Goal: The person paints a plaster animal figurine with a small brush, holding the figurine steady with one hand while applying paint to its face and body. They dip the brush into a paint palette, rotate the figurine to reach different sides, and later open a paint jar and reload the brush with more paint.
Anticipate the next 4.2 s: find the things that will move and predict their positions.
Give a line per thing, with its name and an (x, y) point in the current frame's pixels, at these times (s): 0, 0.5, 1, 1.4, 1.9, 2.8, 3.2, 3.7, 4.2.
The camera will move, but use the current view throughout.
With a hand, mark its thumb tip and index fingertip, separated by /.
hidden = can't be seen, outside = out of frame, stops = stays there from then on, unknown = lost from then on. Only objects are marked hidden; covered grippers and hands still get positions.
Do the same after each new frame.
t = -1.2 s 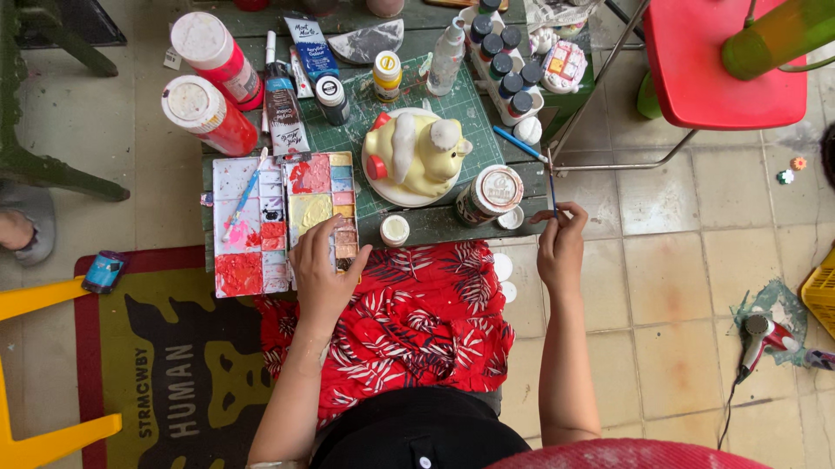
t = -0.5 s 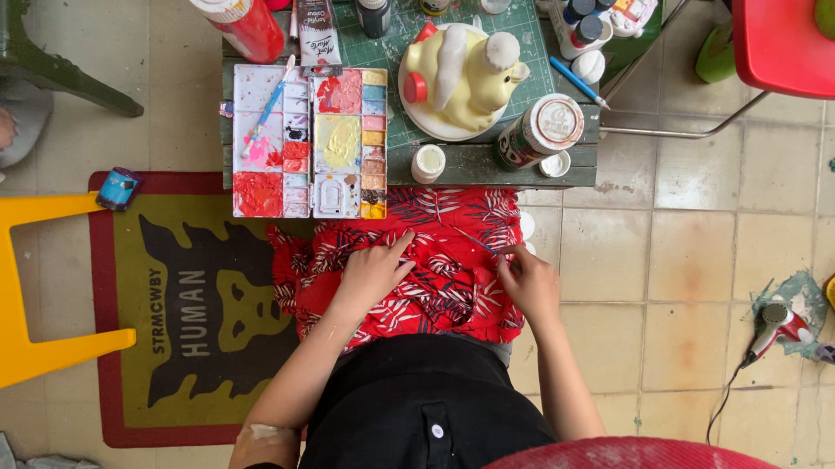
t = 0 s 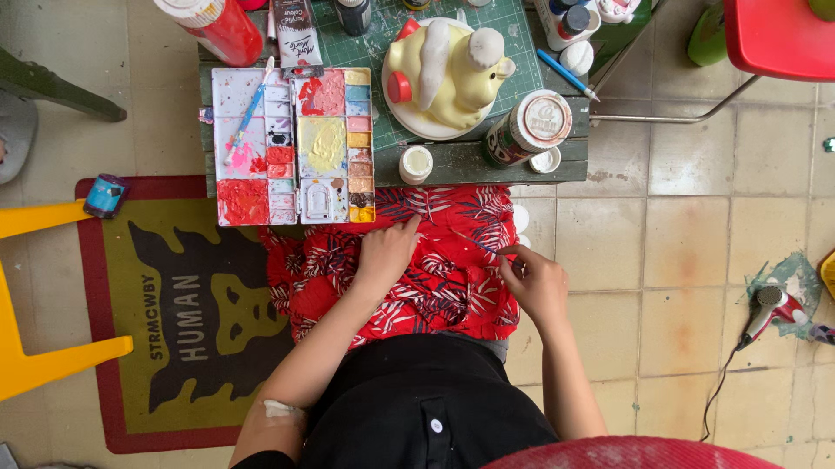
thin dark blue paintbrush: (487, 250) (460, 251) (483, 254) (491, 235) (529, 231) (584, 75) hidden hidden hidden
small white paint jar: (415, 164) (415, 164) (415, 164) (415, 164) (415, 164) (415, 164) (415, 164) (285, 147) (135, 183)
light blue paintbrush with white end: (250, 108) (250, 108) (250, 108) (250, 108) (250, 108) (250, 108) (250, 108) (250, 108) (268, 75)
left hand: (417, 240)/(410, 224) (417, 236)/(416, 225) (430, 255)/(430, 236) (435, 261)/(427, 240) (429, 254)/(419, 230) (372, 199)/(365, 191) (410, 162)/(387, 132) (349, 152)/(319, 131) (239, 170)/(200, 153)
right hand: (503, 259)/(504, 252) (479, 261)/(480, 255) (500, 257)/(497, 252) (478, 238)/(472, 241) (512, 230)/(503, 236) (564, 113)/(578, 87) (571, 83)/(574, 69) (506, 106)/(514, 102) (277, 107)/(272, 109)

